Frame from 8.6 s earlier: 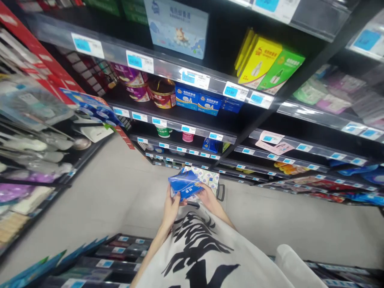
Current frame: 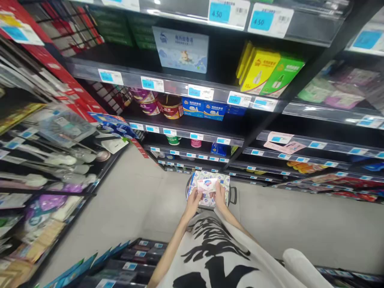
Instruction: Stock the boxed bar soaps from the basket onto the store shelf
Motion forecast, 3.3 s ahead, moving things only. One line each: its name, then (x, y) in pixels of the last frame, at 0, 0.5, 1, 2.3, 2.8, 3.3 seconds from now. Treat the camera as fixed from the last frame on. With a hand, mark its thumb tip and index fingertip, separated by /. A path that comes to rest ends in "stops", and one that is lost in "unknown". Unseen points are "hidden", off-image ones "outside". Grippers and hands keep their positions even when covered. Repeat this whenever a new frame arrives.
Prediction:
white boxed bar soap: (207, 185) (198, 190) (182, 195) hidden hidden (318, 230)
left hand: (202, 190)/(202, 191) (194, 190)/(195, 180) (175, 192)/(190, 183) unknown
right hand: (217, 181)/(212, 189) (199, 196)/(200, 187) (195, 203)/(193, 200) unknown

